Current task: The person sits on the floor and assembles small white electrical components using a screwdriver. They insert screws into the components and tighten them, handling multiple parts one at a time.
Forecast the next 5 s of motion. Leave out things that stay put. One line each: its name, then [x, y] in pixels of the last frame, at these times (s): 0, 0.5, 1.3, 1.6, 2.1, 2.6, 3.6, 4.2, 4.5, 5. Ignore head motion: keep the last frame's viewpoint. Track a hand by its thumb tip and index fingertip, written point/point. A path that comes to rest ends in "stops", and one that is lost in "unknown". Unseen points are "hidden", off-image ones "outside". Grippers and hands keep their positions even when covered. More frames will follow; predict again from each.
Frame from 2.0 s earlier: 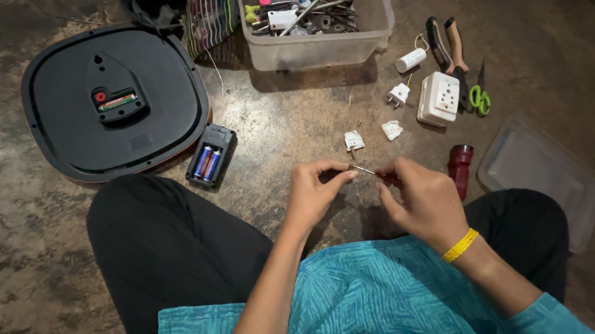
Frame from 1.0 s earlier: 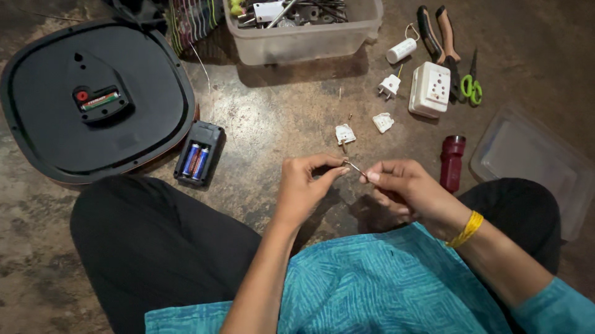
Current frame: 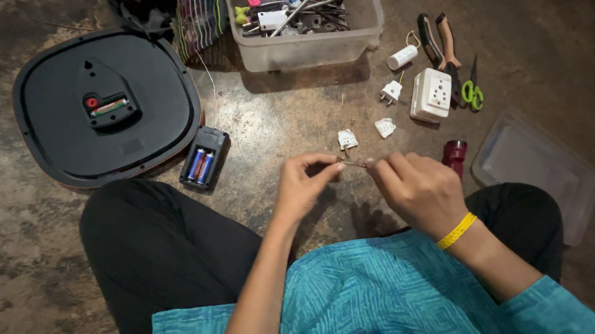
small screwdriver with red shaft: [364, 165] [361, 137] [327, 130] [326, 131] [330, 132] [329, 131] [323, 136] [327, 141] [377, 153] [391, 140]
small metal plug pin: [339, 161] [320, 133] [306, 129] [307, 131] [312, 130] [309, 131] [305, 132] [307, 132] [316, 138] [370, 138]
left hand: [340, 170]/[340, 164] [318, 140]/[315, 133] [306, 135]/[306, 130] [306, 137]/[306, 131] [311, 137]/[310, 133] [308, 137]/[309, 133] [305, 138]/[306, 134] [306, 138]/[307, 133] [314, 144]/[312, 138] [367, 147]/[369, 136]
right hand: [373, 170]/[384, 172] [374, 154]/[363, 136] [343, 141]/[337, 133] [340, 142]/[334, 132] [339, 144]/[336, 134] [344, 141]/[335, 130] [332, 147]/[332, 139] [333, 142]/[335, 140] [381, 160]/[381, 149] [432, 156]/[432, 119]

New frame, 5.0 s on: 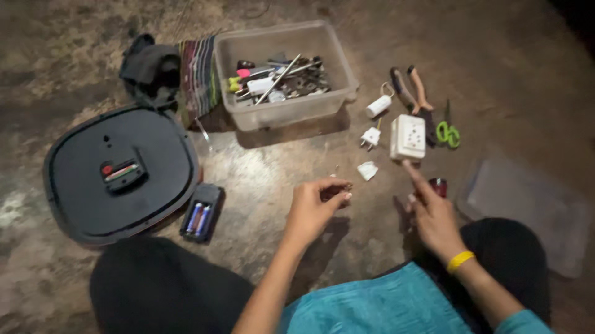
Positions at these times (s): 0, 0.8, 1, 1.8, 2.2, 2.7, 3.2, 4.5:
small screwdriver with red shaft: [353, 190] [426, 152] [425, 152] [417, 157] [415, 155] [384, 184] [363, 203] hidden
small metal plug pin: [349, 187] [364, 168] [366, 168] [367, 170] [343, 188] [316, 210] [323, 218] hidden
left hand: [345, 197]/[348, 186] [361, 172]/[360, 169] [363, 174]/[361, 169] [364, 178]/[363, 172] [366, 182]/[369, 170] [318, 216]/[308, 199] [323, 226]/[314, 207] [331, 224]/[325, 202]
right hand: [412, 201]/[409, 166] [399, 184]/[392, 169] [396, 182]/[391, 169] [398, 190]/[387, 175] [383, 189]/[376, 176] [392, 203]/[377, 172] [368, 207]/[367, 190] [342, 207]/[342, 187]

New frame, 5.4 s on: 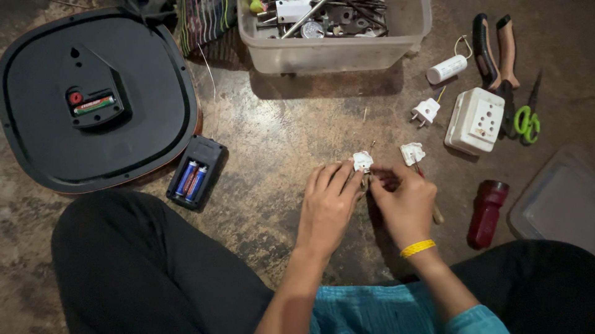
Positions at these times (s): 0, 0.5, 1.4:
left hand: [360, 194]/[359, 169] [361, 194]/[360, 169] [355, 184]/[332, 141]
right hand: [376, 177]/[380, 167] [376, 177]/[377, 163] [429, 174]/[438, 144]

